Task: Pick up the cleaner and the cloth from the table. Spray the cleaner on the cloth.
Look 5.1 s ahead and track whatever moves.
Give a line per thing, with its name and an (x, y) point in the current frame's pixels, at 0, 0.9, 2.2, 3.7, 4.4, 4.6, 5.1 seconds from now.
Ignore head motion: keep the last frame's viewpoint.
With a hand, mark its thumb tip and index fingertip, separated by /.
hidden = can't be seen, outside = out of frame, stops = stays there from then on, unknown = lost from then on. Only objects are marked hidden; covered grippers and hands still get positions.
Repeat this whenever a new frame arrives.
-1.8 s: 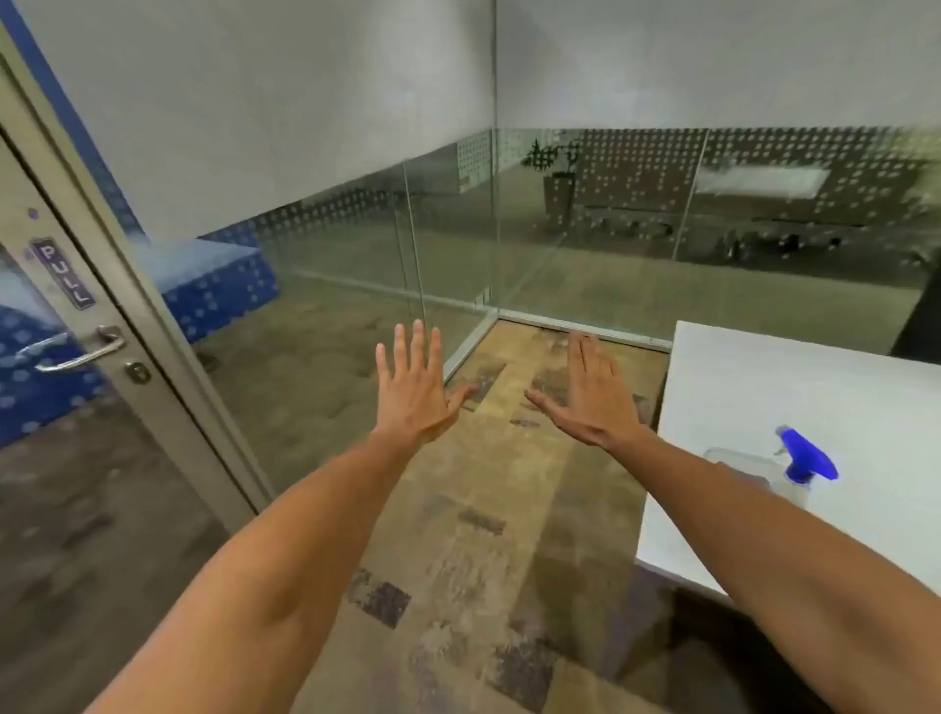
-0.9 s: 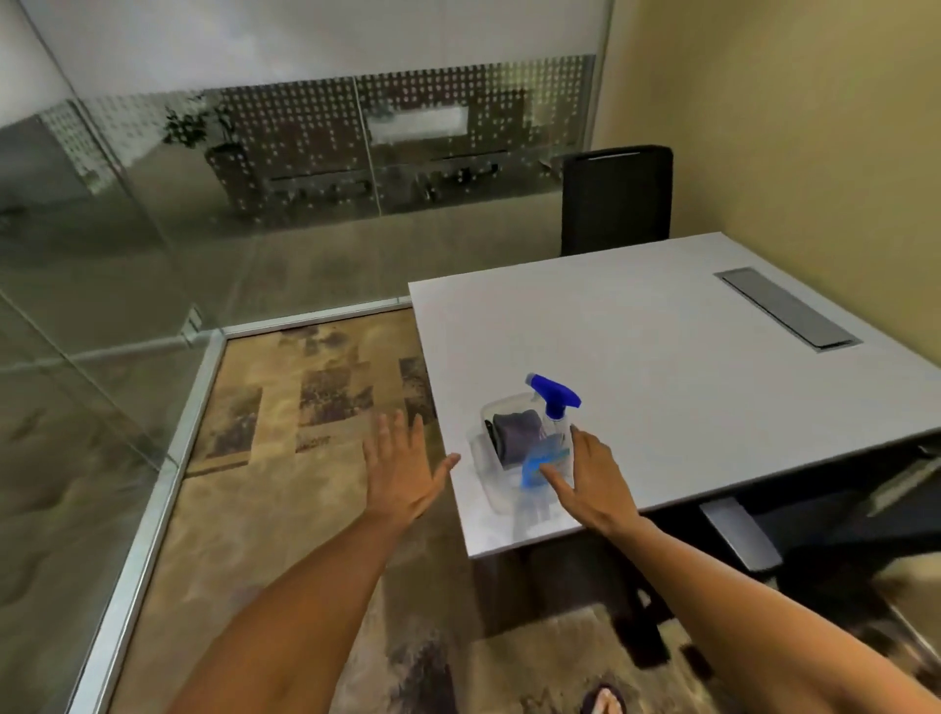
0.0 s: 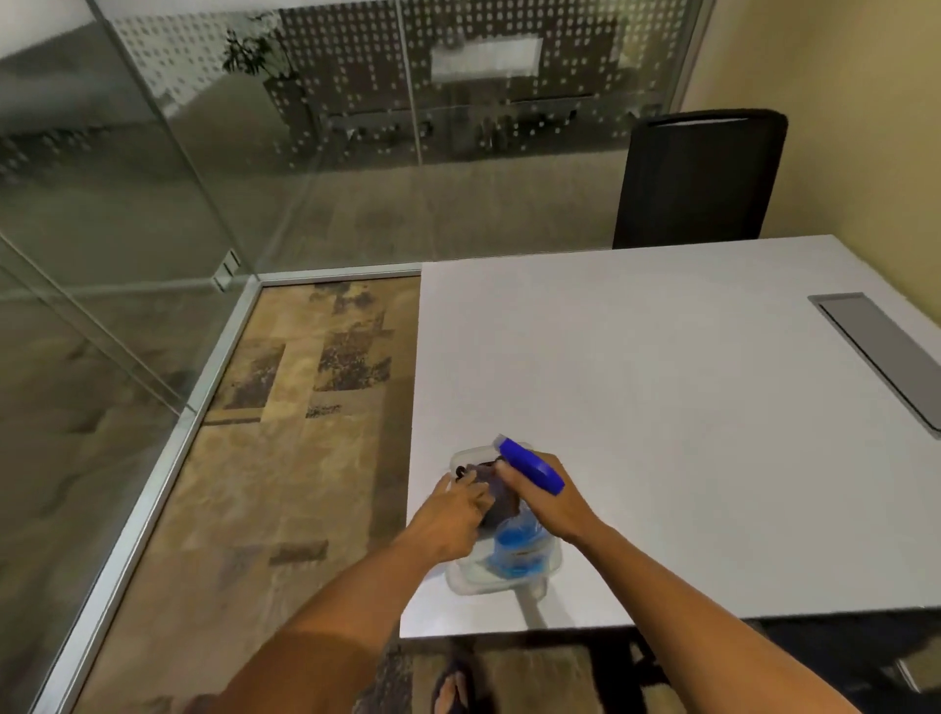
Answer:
spray bottle with blue trigger head: (520, 523) (623, 533) (629, 564) (647, 582) (616, 581) (637, 573) (590, 567)
grey and yellow microfiber cloth: (493, 496) (506, 479) (493, 439) (483, 433) (475, 430) (475, 431) (467, 434)
left hand: (485, 520)/(503, 483) (494, 502)/(500, 468) (455, 420)/(490, 417) (428, 398)/(461, 394) (414, 395)/(451, 393) (411, 394)/(448, 392) (414, 396)/(456, 395)
right hand: (495, 460)/(493, 471) (608, 449)/(603, 477) (561, 441)/(576, 444) (591, 457)/(600, 460) (557, 458)/(565, 467) (581, 450)/(592, 447) (517, 439)/(525, 436)

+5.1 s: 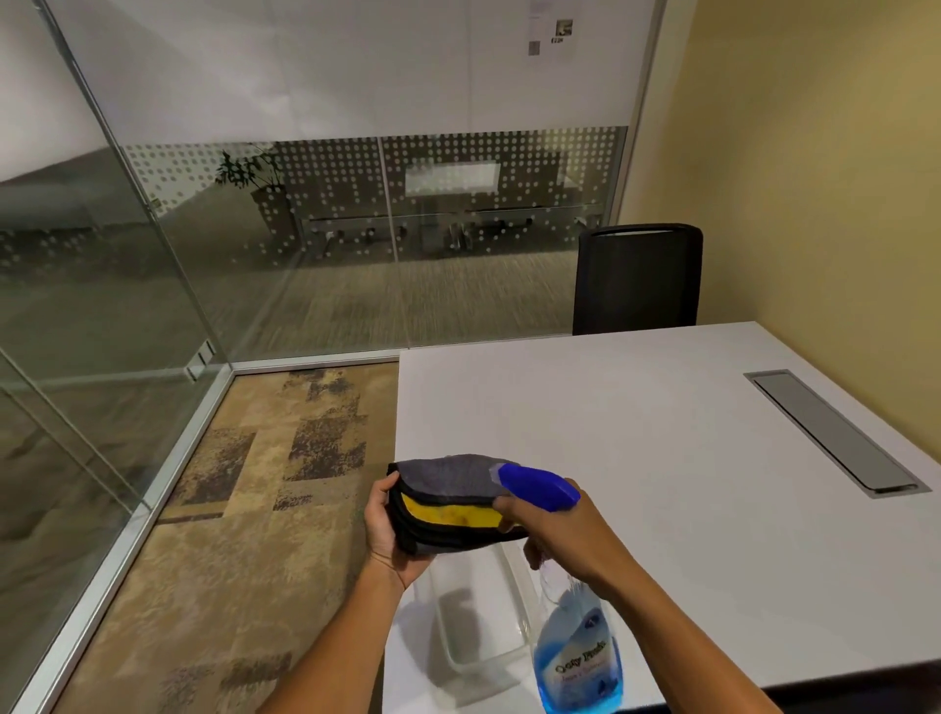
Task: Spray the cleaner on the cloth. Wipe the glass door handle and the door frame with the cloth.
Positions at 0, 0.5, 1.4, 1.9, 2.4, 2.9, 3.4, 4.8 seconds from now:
spray bottle with blue trigger head: (570, 611) (509, 597) (491, 631) (441, 691) hidden hidden hidden hidden
grey and yellow microfiber cloth: (453, 504) (379, 522) (313, 610) outside outside outside outside hidden
left hand: (402, 470)/(441, 469) (309, 508)/(348, 488) (210, 619)/(260, 588) outside outside outside outside unknown
right hand: (499, 501)/(506, 500) (470, 539)/(471, 531) (465, 643)/(489, 538) (305, 681)/(309, 629) outside outside outside unknown

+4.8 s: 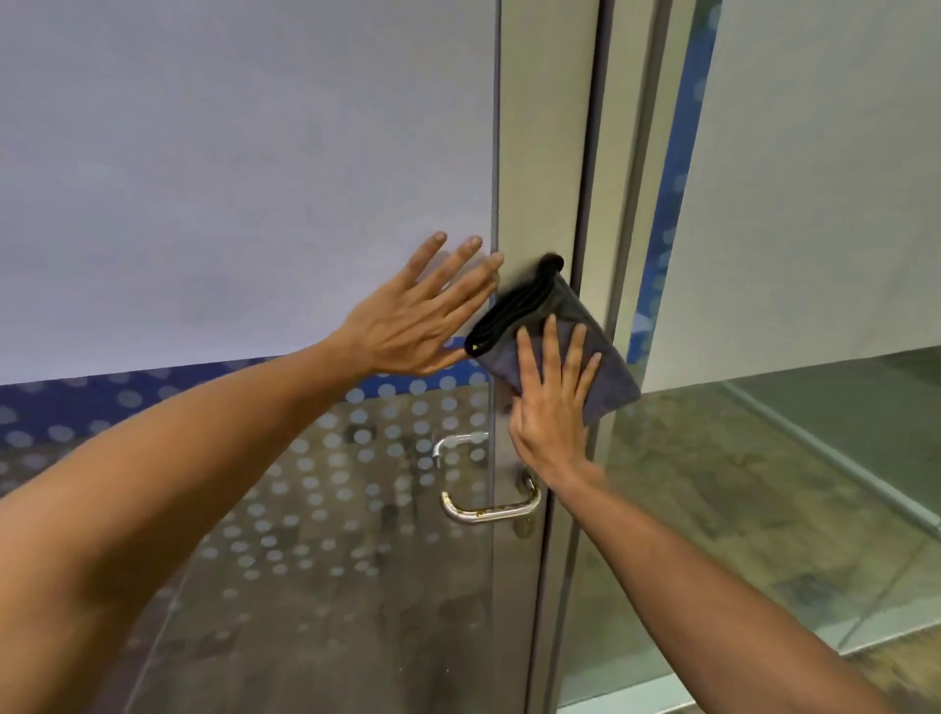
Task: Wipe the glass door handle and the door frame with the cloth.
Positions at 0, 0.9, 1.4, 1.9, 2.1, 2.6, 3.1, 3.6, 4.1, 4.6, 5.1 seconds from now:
grey and yellow microfiber cloth: (551, 342) (542, 470) (626, 305) (548, 371) (545, 397) (540, 482) (570, 325) (552, 428) (656, 438) (537, 489) (522, 516)
left hand: (483, 344)/(498, 263) (481, 370)/(499, 265) (480, 365)/(498, 265) (479, 371)/(493, 264) (478, 373)/(494, 264) (481, 372)/(498, 262) stops
right hand: (516, 388)/(529, 326) (550, 505)/(526, 459) (591, 369)/(625, 305) (486, 422)/(515, 356) (528, 450)/(509, 392) (560, 483)/(527, 451) (558, 363)/(561, 298) (538, 463)/(509, 420) (652, 446)/(665, 418) (522, 506)/(528, 461) (525, 511)/(508, 495)

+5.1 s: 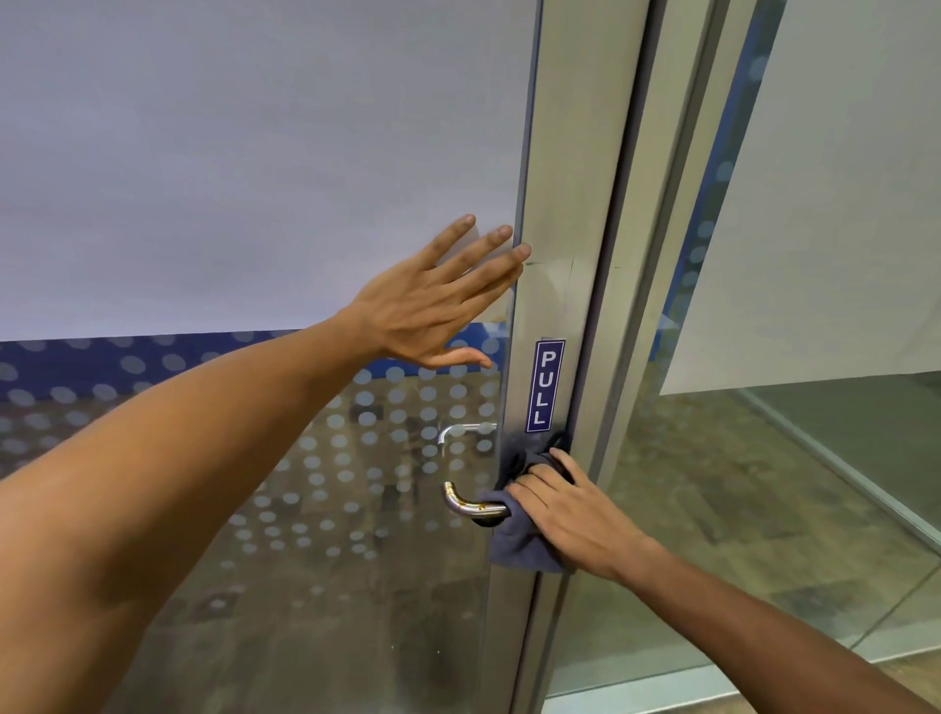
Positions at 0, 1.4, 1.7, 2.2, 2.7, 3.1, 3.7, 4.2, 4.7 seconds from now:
grey and yellow microfiber cloth: (526, 512) (505, 493) (536, 488) (504, 502) (479, 503) (366, 628) (495, 502) (537, 578) (523, 525)
right hand: (530, 508)/(513, 489) (552, 429)/(535, 434) (574, 436)/(558, 434) (487, 553)/(497, 479) (419, 497)/(450, 492) (355, 602)/(359, 585) (531, 480)/(544, 466) (546, 526)/(543, 507) (541, 472)/(542, 484)

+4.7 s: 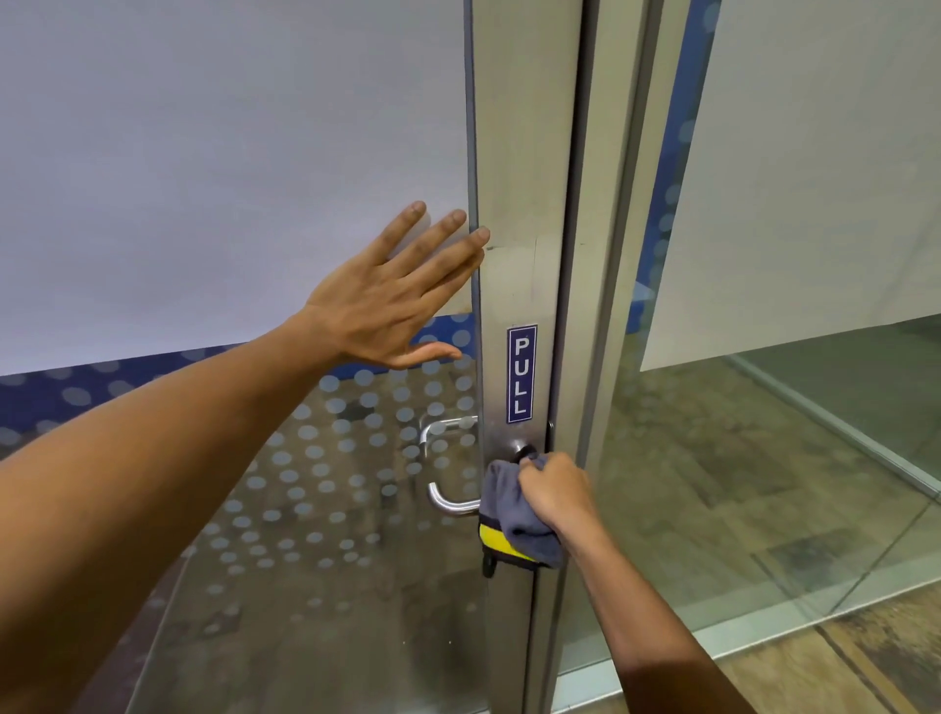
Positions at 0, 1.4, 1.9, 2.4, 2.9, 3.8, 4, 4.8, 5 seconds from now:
grey and yellow microfiber cloth: (513, 518) (327, 631) (543, 378) (551, 292) (538, 378) (506, 355) (510, 451) (468, 525) (346, 523)
left hand: (465, 346)/(479, 233) (467, 344)/(479, 233) (465, 338)/(477, 234) (464, 337)/(474, 231) (465, 337)/(477, 234) (454, 325)/(475, 235) stops
right hand: (527, 462)/(529, 474) (338, 567)/(341, 554) (532, 380)/(552, 333) (521, 300)/(530, 248) (524, 393)/(519, 349) (489, 368)/(475, 323) (517, 441)/(483, 412) (502, 518)/(532, 494) (389, 505)/(379, 494)

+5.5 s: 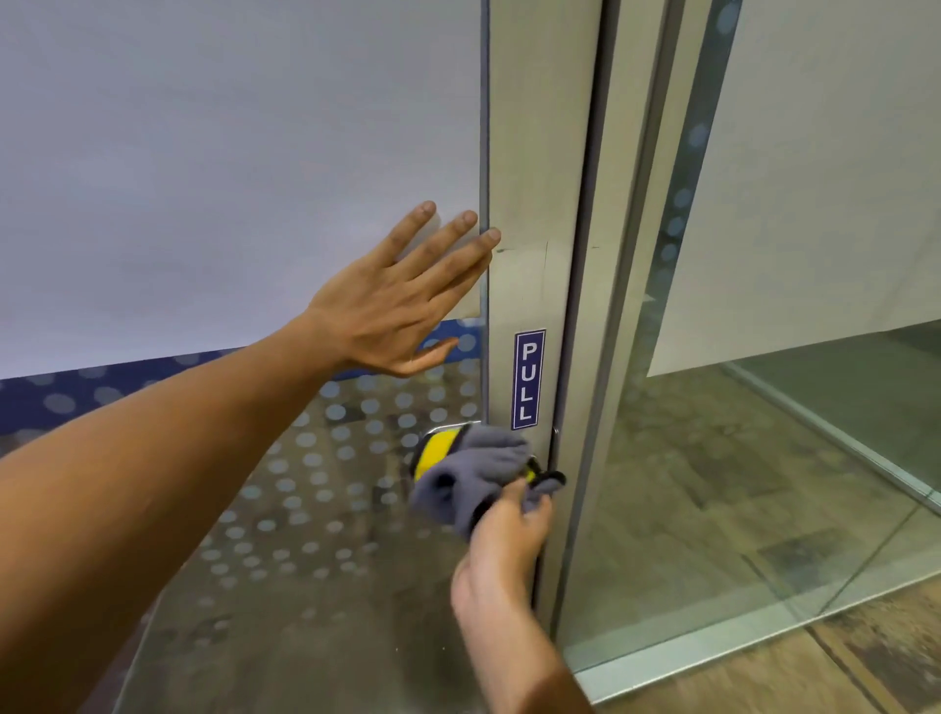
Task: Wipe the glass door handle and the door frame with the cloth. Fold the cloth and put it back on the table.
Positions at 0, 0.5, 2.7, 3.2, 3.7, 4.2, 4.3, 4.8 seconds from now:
grey and yellow microfiber cloth: (473, 476) (427, 478) (641, 699) outside hidden hidden hidden hidden
left hand: (464, 330)/(487, 234) (463, 334)/(487, 233) (654, 644)/(660, 564) outside outside unknown
right hand: (515, 480)/(519, 465) (462, 447)/(466, 412) (664, 652)/(640, 638) outside unknown

